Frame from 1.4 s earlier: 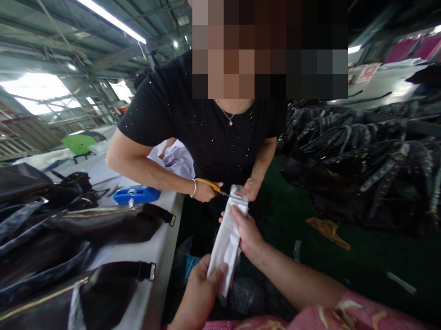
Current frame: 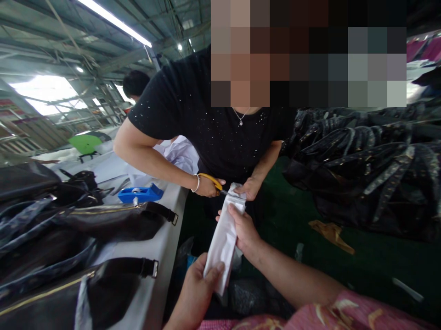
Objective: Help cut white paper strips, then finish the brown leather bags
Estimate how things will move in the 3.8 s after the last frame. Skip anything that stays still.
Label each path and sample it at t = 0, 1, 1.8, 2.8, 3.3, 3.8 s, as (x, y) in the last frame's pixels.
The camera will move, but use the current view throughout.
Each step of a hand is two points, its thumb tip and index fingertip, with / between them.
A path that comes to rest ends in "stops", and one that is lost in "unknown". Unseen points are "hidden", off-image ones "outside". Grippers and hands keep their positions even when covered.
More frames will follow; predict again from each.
stack of white paper strips: (223, 243) (224, 242) (226, 243) (222, 250) (174, 311) outside
left hand: (223, 263)/(222, 268) (223, 262)/(222, 267) (226, 262)/(224, 268) (224, 270)/(224, 275) outside/(194, 301) outside
right hand: (229, 204)/(226, 207) (230, 204)/(227, 207) (231, 204)/(228, 206) (225, 210)/(223, 212) (168, 254)/(168, 256) outside/(112, 303)

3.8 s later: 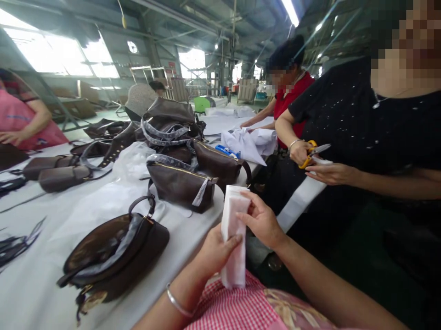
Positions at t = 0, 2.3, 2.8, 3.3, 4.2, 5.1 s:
stack of white paper strips: (234, 236) outside hidden hidden hidden hidden
long folded white paper strip: hidden hidden hidden (255, 216) (242, 221) (300, 204)
folded white paper bundle: (314, 179) (314, 179) (314, 179) (314, 179) (321, 196) (294, 216)
left hand: (243, 236)/(241, 230) (11, 328)/(7, 328) unknown

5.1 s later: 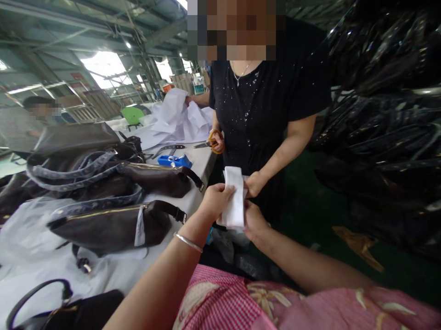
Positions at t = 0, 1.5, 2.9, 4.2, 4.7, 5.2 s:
folded white paper bundle: (238, 206) (235, 195) (232, 200) (234, 214) stops
left hand: (236, 187)/(235, 194) (230, 198)/(226, 204) (226, 204)/(222, 200) (236, 210)/(233, 216) stops
right hand: (234, 203)/(233, 201) (218, 214)/(220, 206) (213, 222)/(218, 213) (237, 187)/(235, 185) stops

